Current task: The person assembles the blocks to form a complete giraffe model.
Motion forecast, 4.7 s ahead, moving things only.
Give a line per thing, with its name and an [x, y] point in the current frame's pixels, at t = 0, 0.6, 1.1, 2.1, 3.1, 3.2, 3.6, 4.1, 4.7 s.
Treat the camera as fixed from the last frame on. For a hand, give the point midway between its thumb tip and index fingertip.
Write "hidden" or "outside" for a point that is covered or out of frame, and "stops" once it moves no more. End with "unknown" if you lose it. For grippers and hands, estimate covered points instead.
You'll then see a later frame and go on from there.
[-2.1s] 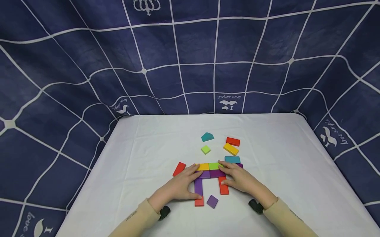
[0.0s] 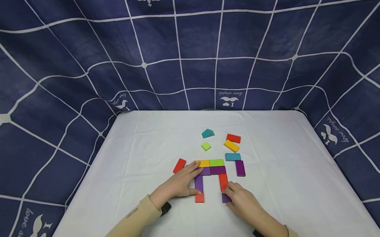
right hand: [224, 203] [225, 201] [224, 200] [234, 159] [226, 153] [225, 153] [226, 156] [226, 160] [225, 162]

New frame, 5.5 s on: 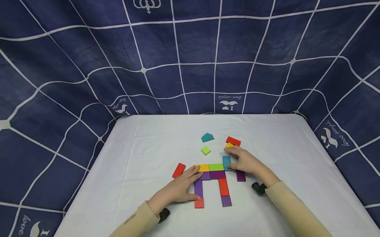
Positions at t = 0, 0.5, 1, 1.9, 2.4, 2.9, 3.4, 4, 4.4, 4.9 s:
right hand: [225, 159] [233, 150] [230, 149] [227, 147] [226, 148] [225, 149] [225, 149] [235, 139] stops

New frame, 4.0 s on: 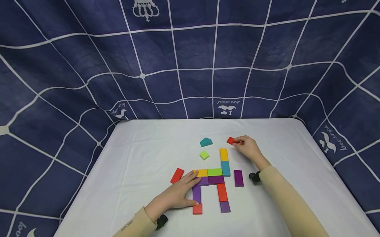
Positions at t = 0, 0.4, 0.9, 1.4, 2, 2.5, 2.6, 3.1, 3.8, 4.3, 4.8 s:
red rectangular block: [233, 142] [234, 142] [233, 141] [229, 142] [225, 142] [223, 142] stops
right hand: [233, 144] [237, 143] [235, 143] [231, 141] [227, 141] [224, 141] [224, 141] [223, 141] [232, 152] [234, 180] [236, 182]

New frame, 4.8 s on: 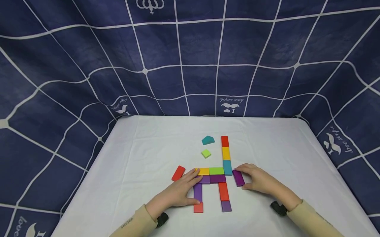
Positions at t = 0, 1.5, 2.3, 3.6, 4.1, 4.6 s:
dark purple rectangular block: [239, 178] [235, 135] [227, 130] [223, 131] stops
right hand: [238, 181] [237, 136] [225, 133] [222, 135] [222, 135] [222, 147]

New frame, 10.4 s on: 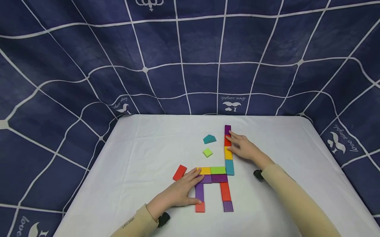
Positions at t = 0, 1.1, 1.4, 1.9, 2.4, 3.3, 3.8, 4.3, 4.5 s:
right hand: [226, 143] [226, 160] [225, 157] [226, 138] [226, 137] [226, 138] [226, 156] [221, 191] [222, 195]

